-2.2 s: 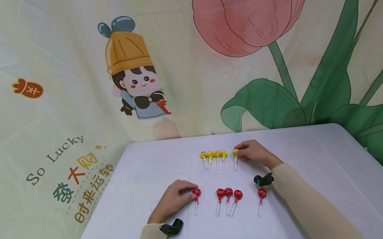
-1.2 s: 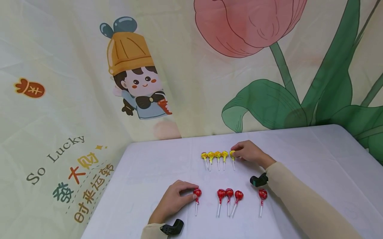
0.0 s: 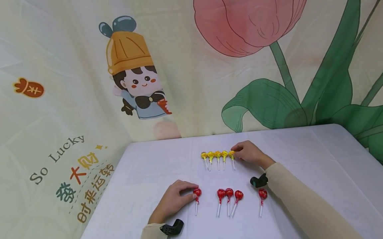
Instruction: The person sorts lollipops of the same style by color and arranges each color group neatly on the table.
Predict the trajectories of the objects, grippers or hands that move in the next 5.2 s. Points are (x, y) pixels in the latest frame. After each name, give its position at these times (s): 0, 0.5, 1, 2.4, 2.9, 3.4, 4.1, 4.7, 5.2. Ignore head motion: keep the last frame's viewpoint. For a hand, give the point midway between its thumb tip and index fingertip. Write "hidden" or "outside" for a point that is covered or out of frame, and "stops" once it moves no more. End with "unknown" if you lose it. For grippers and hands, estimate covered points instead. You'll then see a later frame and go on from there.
red lollipop: (197, 198) (197, 197) (197, 197) (198, 196) (198, 192) (197, 187) (201, 178) (201, 174) (204, 170)
left hand: (189, 188) (189, 188) (189, 188) (189, 186) (188, 183) (188, 180) (191, 171) (191, 166) (193, 163)
right hand: (222, 152) (221, 152) (222, 151) (232, 154) (238, 156) (245, 162) (250, 173) (252, 180) (254, 186)

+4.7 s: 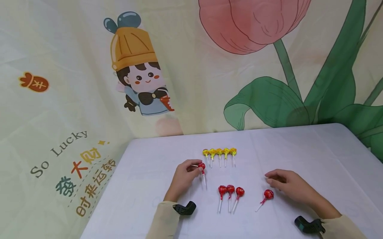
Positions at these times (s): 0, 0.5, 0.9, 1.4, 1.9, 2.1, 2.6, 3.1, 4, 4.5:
red lollipop: (203, 171) (206, 167) (209, 166) (209, 168) (207, 170) stops
right hand: (253, 178) (255, 184) (255, 185) (255, 187) stops

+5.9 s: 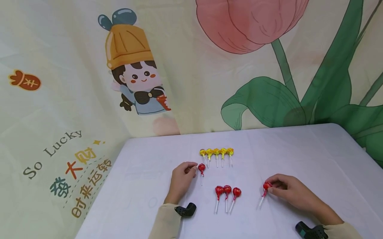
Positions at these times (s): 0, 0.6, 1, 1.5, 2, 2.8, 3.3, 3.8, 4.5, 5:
red lollipop: (266, 191) (265, 190) (264, 185) (259, 177) (249, 168) (233, 161) (227, 163) (220, 163) (215, 166) (212, 168)
left hand: (187, 164) (188, 172) (193, 178) (198, 182) (202, 184) (204, 186) (206, 187) (207, 188) stops
right hand: (254, 185) (254, 184) (253, 179) (248, 172) (239, 163) (223, 156) (217, 157) (210, 157) (204, 161) (201, 163)

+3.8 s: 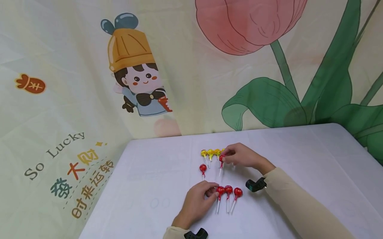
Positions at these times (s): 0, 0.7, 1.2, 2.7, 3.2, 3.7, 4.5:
red lollipop: (221, 163) (216, 166) (213, 168) (210, 171) stops
right hand: (211, 157) (205, 161) (202, 163) (199, 167) stops

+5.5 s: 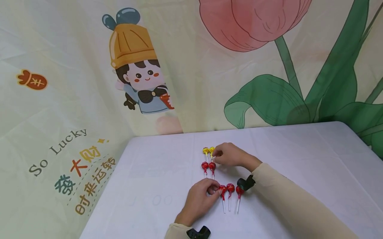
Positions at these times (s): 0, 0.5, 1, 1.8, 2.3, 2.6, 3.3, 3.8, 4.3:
red lollipop: (223, 195) (223, 194) (223, 195) (221, 195) (221, 195) (219, 192) (217, 185) (217, 180) (213, 174)
left hand: (210, 187) (210, 186) (211, 187) (210, 188) (210, 187) (209, 184) (206, 176) (205, 171) (203, 164)
right hand: (203, 158) (212, 156) (227, 162) (232, 179) (231, 184) (230, 185) stops

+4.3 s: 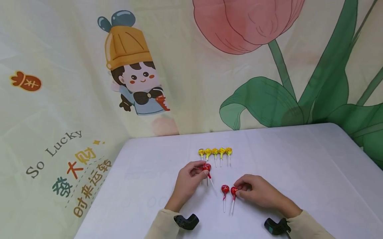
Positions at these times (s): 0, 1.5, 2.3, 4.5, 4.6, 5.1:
red lollipop: (208, 175) (212, 165) (212, 163) (215, 168) stops
left hand: (198, 165) (203, 157) (203, 155) (207, 163) stops

